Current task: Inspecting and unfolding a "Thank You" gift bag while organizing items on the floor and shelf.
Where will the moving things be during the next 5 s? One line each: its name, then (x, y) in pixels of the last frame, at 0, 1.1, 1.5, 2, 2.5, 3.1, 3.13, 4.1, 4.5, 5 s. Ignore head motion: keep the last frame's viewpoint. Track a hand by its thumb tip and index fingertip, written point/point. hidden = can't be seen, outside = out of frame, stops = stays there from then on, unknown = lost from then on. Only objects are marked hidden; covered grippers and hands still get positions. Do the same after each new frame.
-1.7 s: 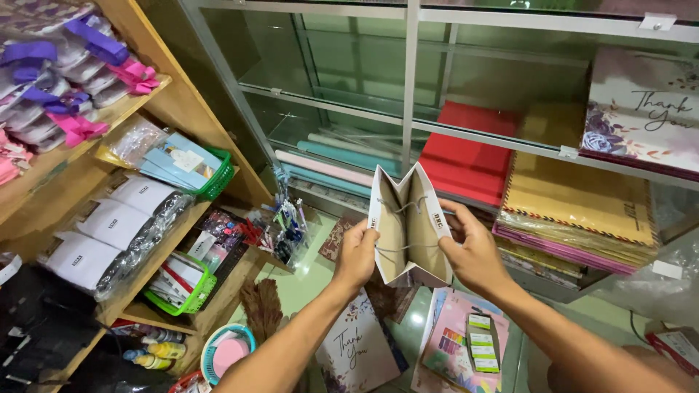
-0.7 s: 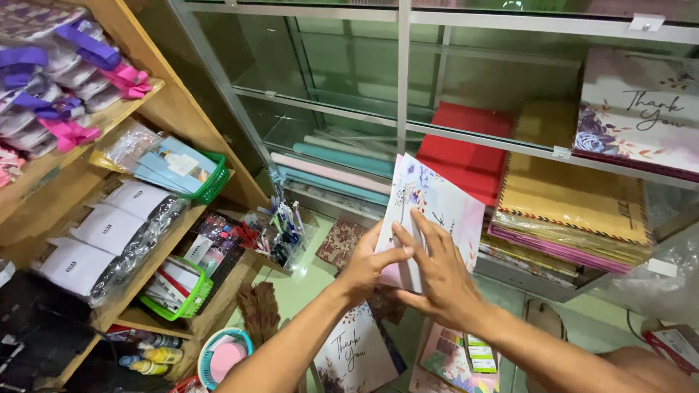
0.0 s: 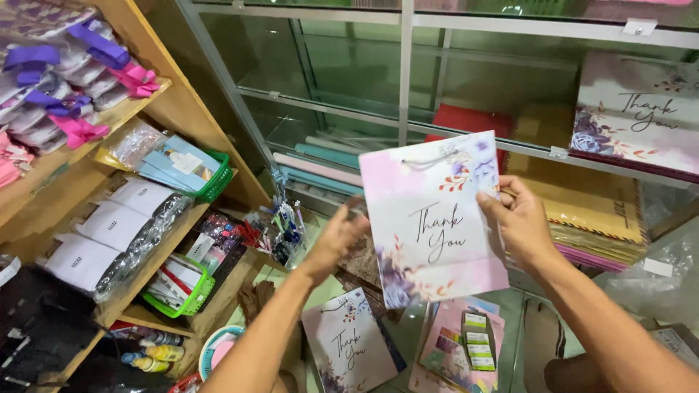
floral Thank You gift bag: (434, 221) (630, 114) (645, 120) (641, 116) (627, 121) stops
floral Thank You gift bag: (348, 344) (348, 344) (348, 344) (348, 344) (348, 344) (351, 337) (352, 335) (350, 246) (373, 239) (397, 252)
left hand: (356, 210)/(365, 196) (578, 139)/(573, 97) (591, 156)/(588, 131) (573, 154)/(586, 136) (447, 239)/(443, 210) (338, 353)/(321, 338) (338, 353)/(320, 338) (314, 254)/(308, 253) (349, 272)/(348, 258) (391, 302)/(371, 274)
right hand: (478, 199)/(480, 188) (647, 178)/(686, 146) (623, 183)/(654, 155) (613, 190)/(648, 156) (513, 223)/(518, 194) (383, 340)/(385, 315) (383, 341)/(387, 317) (395, 254)/(392, 243) (429, 254)/(422, 245) (419, 255)/(419, 225)

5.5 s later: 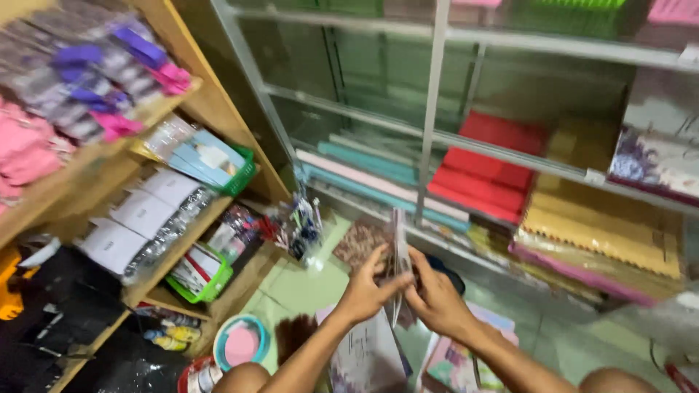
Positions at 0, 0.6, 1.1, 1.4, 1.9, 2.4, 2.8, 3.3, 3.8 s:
floral Thank You gift bag: (398, 262) (411, 261) (418, 307) (410, 307) (401, 320) (426, 332) (418, 314) (429, 350) (422, 256)
left hand: (407, 275)/(397, 252) (402, 273)/(408, 269) (383, 302)/(387, 291) (384, 298)/(384, 281) (363, 307)/(366, 295) (418, 381)/(399, 305) (388, 319)/(395, 297) (381, 307)/(383, 286) (375, 261)/(370, 238)
right hand: (408, 287)/(406, 246) (425, 294)/(435, 257) (453, 307)/(459, 277) (433, 306)/(434, 281) (434, 315)/(439, 286) (437, 305)/(450, 278) (445, 300)/(467, 270) (485, 310)/(497, 288) (467, 277)/(465, 252)

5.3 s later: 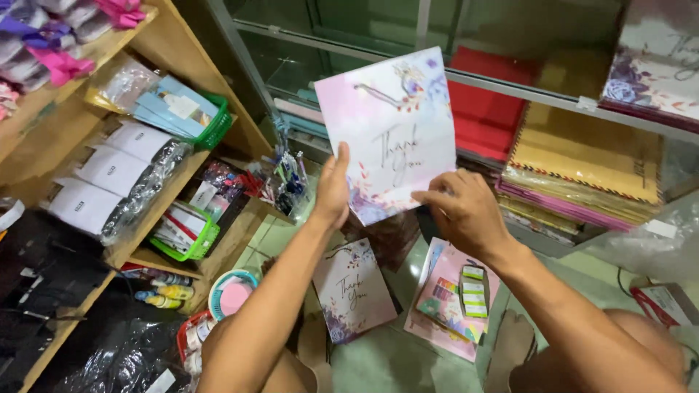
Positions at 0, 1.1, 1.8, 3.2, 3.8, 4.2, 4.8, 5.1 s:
floral Thank You gift bag: (391, 136) (407, 111) (414, 133) (418, 152) (410, 158) (410, 150) (421, 142) (437, 140)
left hand: (343, 142)/(365, 145) (350, 135)/(361, 122) (416, 188)/(412, 147) (400, 180)/(411, 160) (410, 193)/(398, 149) (411, 195)/(412, 153) (391, 172)/(393, 167) (365, 170)/(382, 158)
right hand: (433, 207)/(417, 196) (449, 140)/(488, 94) (419, 163)/(417, 135) (411, 182)/(419, 147) (424, 175)/(410, 154) (426, 174)/(418, 151) (427, 177)/(408, 171) (465, 160)/(451, 155)

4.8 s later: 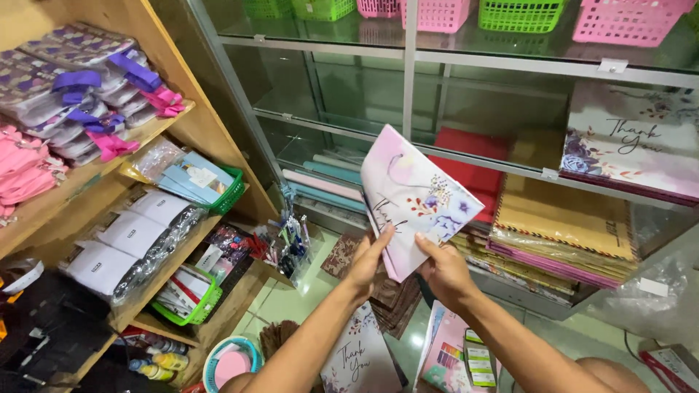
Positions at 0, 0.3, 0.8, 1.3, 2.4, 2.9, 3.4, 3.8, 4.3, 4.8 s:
floral Thank You gift bag: (415, 204) (429, 202) (422, 205) (407, 223) (416, 221) (420, 226) (405, 243) (405, 236) (404, 237) (396, 235)
left hand: (389, 229)/(392, 226) (368, 228)/(382, 217) (357, 216)/(354, 206) (407, 248)/(405, 220) (403, 256)/(407, 224) (404, 250)/(403, 226) (401, 245)/(407, 242) (374, 231)/(390, 238) (379, 231)/(390, 218) (389, 242)/(380, 241)
right hand: (421, 234)/(404, 229) (454, 220)/(442, 216) (452, 219)/(456, 204) (424, 235)/(407, 227) (414, 246)/(420, 218) (427, 251)/(430, 224) (418, 238)/(405, 227) (440, 228)/(425, 224) (430, 231)/(419, 224) (445, 225)/(434, 217)

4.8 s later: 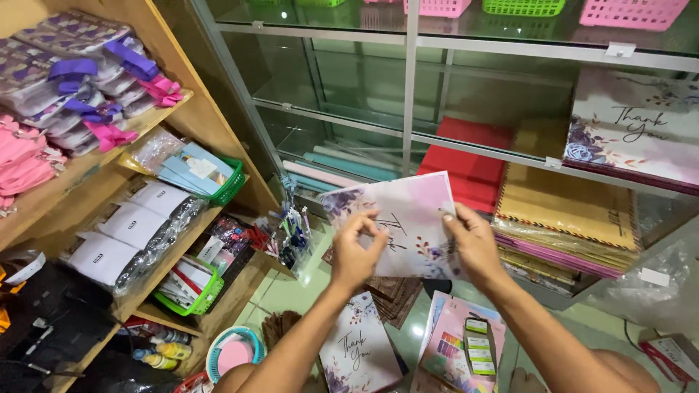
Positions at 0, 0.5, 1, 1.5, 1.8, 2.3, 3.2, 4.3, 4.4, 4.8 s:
floral Thank You gift bag: (395, 227) (412, 236) (417, 202) (576, 176) (639, 136) (640, 130) (623, 129) stops
floral Thank You gift bag: (358, 346) (358, 346) (358, 346) (358, 346) (358, 346) (358, 346) (358, 346) (353, 310) (354, 279) (394, 241)
left hand: (389, 234)/(379, 234) (368, 225)/(349, 196) (362, 210)/(365, 212) (512, 180)/(514, 157) (575, 145)/(558, 111) (590, 162)/(574, 128) (453, 231)/(437, 208) (347, 323)/(332, 332) (353, 299)/(334, 303) (380, 256)/(410, 270)
right hand: (446, 217)/(434, 209) (458, 212)/(450, 201) (466, 235)/(474, 203) (648, 208)/(661, 187) (612, 194)/(640, 157) (614, 192)/(635, 162) (526, 235)/(524, 203) (379, 322)/(384, 309) (381, 298)/(385, 286) (379, 303)/(392, 252)

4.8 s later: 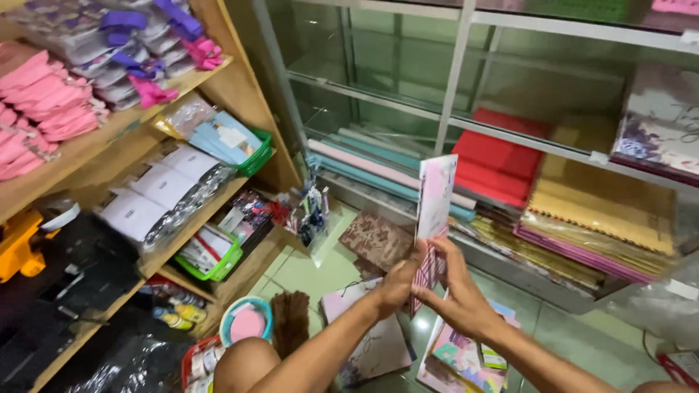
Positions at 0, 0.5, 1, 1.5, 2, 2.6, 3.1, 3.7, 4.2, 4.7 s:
floral Thank You gift bag: (433, 229) (429, 226) (450, 238) (416, 214) (433, 235) (455, 239) (446, 243) (453, 241) (458, 225) (475, 205)
left hand: (418, 242)/(443, 261) (424, 246)/(445, 256) (429, 257)/(444, 268) (375, 222)/(391, 219) (367, 209)/(390, 211) (433, 255)/(448, 248) (429, 265)/(442, 257) (445, 277)/(459, 249) (443, 272)/(434, 228) (432, 262)/(431, 255)
right hand: (415, 289)/(431, 239) (448, 281)/(447, 240) (444, 301)/(446, 257) (450, 309)/(424, 278) (489, 252)/(488, 239) (443, 272)/(447, 258) (454, 281)/(456, 253) (461, 259)/(455, 240) (509, 236)/(490, 225) (525, 221)/(507, 210)

